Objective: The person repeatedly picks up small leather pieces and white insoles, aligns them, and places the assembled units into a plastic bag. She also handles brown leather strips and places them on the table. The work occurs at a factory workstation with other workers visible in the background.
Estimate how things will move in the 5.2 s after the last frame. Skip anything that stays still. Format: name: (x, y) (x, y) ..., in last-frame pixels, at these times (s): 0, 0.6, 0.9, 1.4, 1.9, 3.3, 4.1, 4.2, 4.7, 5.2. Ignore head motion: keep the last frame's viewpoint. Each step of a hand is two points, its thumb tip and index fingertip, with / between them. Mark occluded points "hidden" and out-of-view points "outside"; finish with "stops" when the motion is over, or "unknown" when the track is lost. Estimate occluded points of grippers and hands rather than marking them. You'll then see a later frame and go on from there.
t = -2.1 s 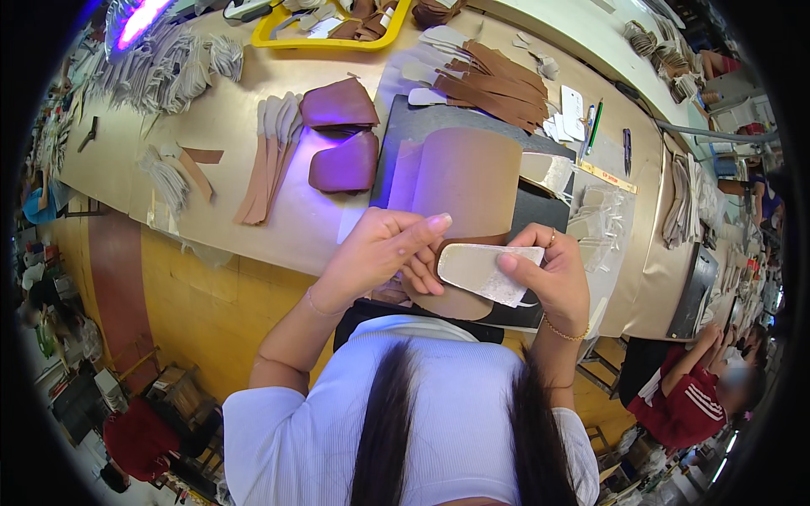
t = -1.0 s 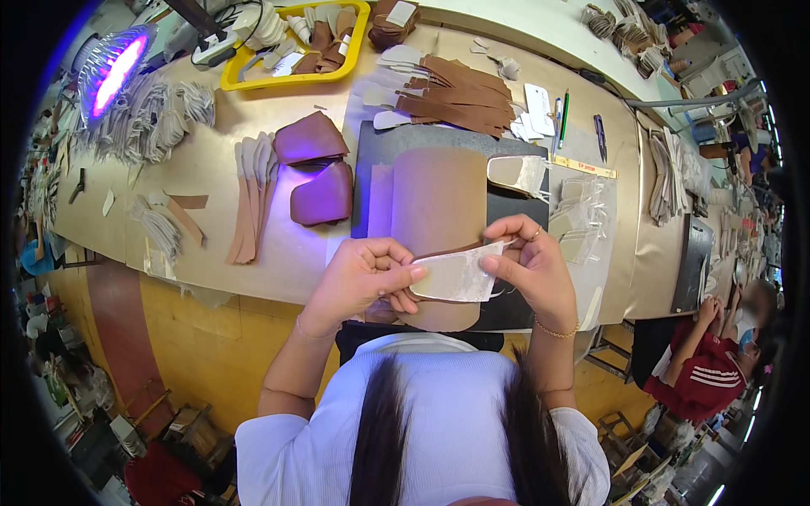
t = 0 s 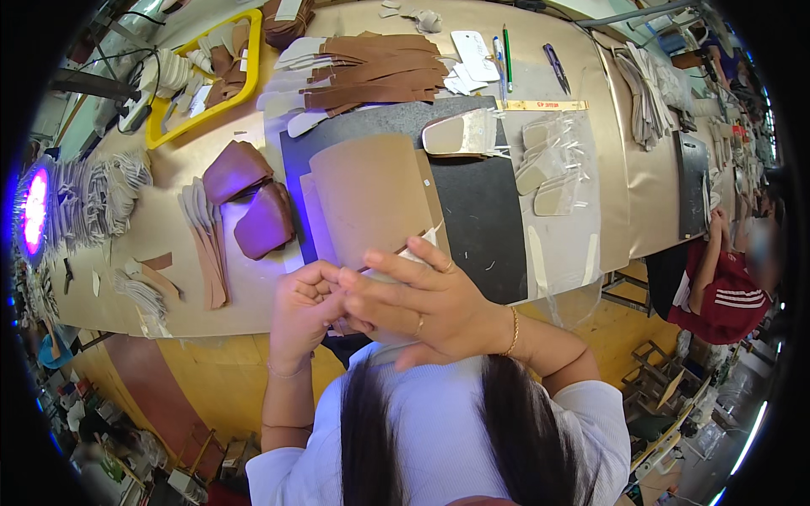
white insole piece: (411, 257) (429, 275) (453, 124) hidden hidden (461, 135) stops
white insole piece: (96, 283) (96, 283) (96, 283) (96, 283) (101, 276) (419, 294) (419, 234) (422, 233) (422, 230) (453, 269)
brown leather piece: (265, 223) (265, 223) (265, 223) (265, 223) (265, 223) (265, 223) (267, 221) (268, 220) (258, 220) (382, 282)
left hand: (352, 284)/(347, 283) (367, 274)/(362, 261) (187, 291)/(195, 274) (119, 294)/(114, 293) (115, 249)/(111, 256) (310, 254)/(275, 224) (251, 232)/(242, 229) (247, 230)/(239, 231) (266, 246)/(257, 247) (353, 260)/(360, 279)
right hand: (392, 371)/(349, 295) (472, 261)/(492, 163) (486, 126)/(498, 91) (364, 258)/(350, 205) (351, 275)/(356, 241) (453, 266)/(462, 207) (454, 225)/(464, 210) (455, 225)/(470, 214) (454, 226)/(472, 217) (490, 247)/(506, 225)

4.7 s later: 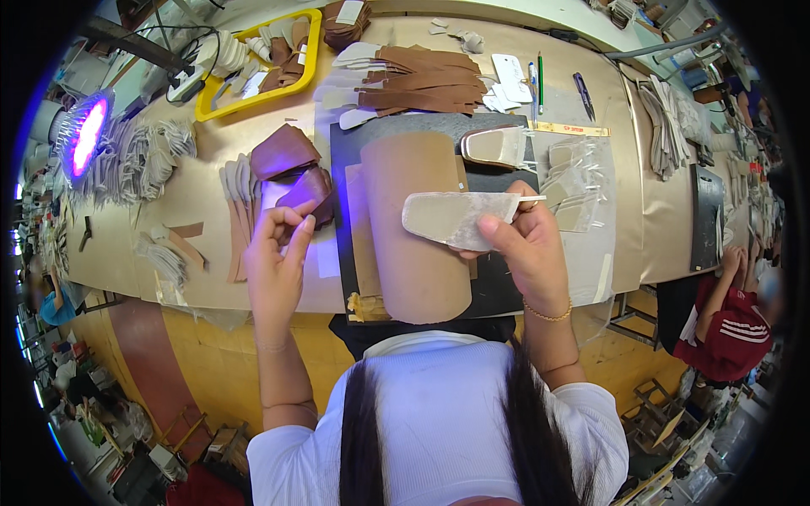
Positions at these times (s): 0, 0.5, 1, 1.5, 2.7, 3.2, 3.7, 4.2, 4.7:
white insole piece: (457, 218) (473, 256) (423, 269) (426, 267) (425, 255) (447, 262) (494, 146) stops
brown leather piece: (305, 196) (416, 264) (410, 249) (424, 244) (428, 237) (435, 246) hidden hidden hidden
left hand: (307, 223)/(298, 222) (389, 241)/(392, 263) (370, 230)/(396, 269) (399, 259)/(396, 270) (379, 264)/(380, 272) (393, 269)/(391, 268) (293, 211)/(280, 194) (287, 212)/(277, 201) (292, 217)/(283, 209)
right hand: (485, 219)/(500, 215) (514, 240)/(529, 224) (466, 257)/(487, 251) (463, 260)/(480, 251) (410, 352)/(371, 278) (484, 263)/(518, 182) (515, 135)/(542, 113) (592, 194)/(597, 180) (585, 229)/(590, 199)

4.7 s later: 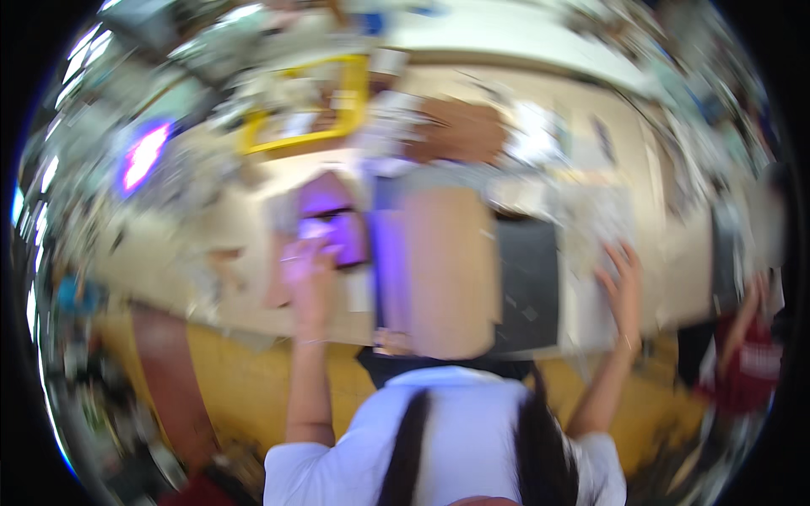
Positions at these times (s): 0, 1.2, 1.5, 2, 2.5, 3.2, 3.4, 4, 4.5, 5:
left hand: (332, 250)/(324, 241) (352, 235)/(333, 229) (352, 233)/(333, 229) (351, 237)/(338, 229) (353, 233)/(336, 228) (356, 237)/(336, 229) (356, 237)/(338, 230) (346, 237)/(328, 235) stops
right hand: (602, 273)/(608, 245) (604, 264)/(611, 252) (602, 266)/(609, 253) (600, 268)/(609, 257) (601, 268)/(607, 255) (601, 270)/(608, 250) (602, 272)/(608, 249) (602, 276)/(610, 256) stops

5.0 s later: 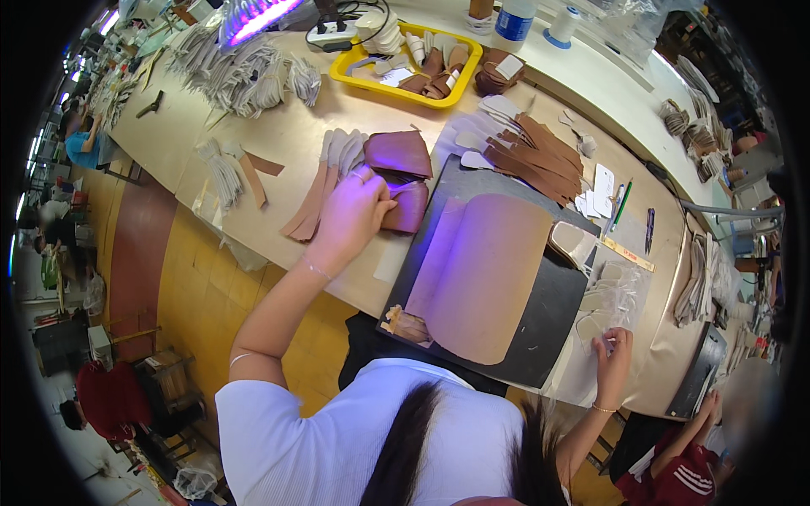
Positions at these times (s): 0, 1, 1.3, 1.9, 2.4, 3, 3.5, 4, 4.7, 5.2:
white insole piece: (592, 326) (589, 318) (568, 308) (498, 310) (498, 307) (496, 306) (517, 302) (492, 305) (495, 304) (587, 259)
brown leather piece: (404, 206) (492, 303) (493, 302) (486, 285) (485, 286) (497, 285) (525, 285) (495, 283) (486, 326) (560, 264)
left hand: (395, 203)/(382, 197) (476, 276)/(462, 290) (471, 274)/(458, 291) (472, 262)/(461, 298) (472, 277)/(463, 302) (464, 293)/(456, 298) (458, 289)/(446, 297) (459, 294)/(445, 301) (466, 288)/(454, 298) (431, 246)/(421, 256)
right hand: (599, 342)/(611, 334) (600, 317)/(601, 315) (578, 308)/(579, 305) (509, 308)/(519, 294) (511, 305)/(521, 292) (518, 302)/(535, 277) (426, 354)/(440, 296) (463, 365)/(511, 271) (484, 359)/(550, 287) (602, 263)/(623, 243)

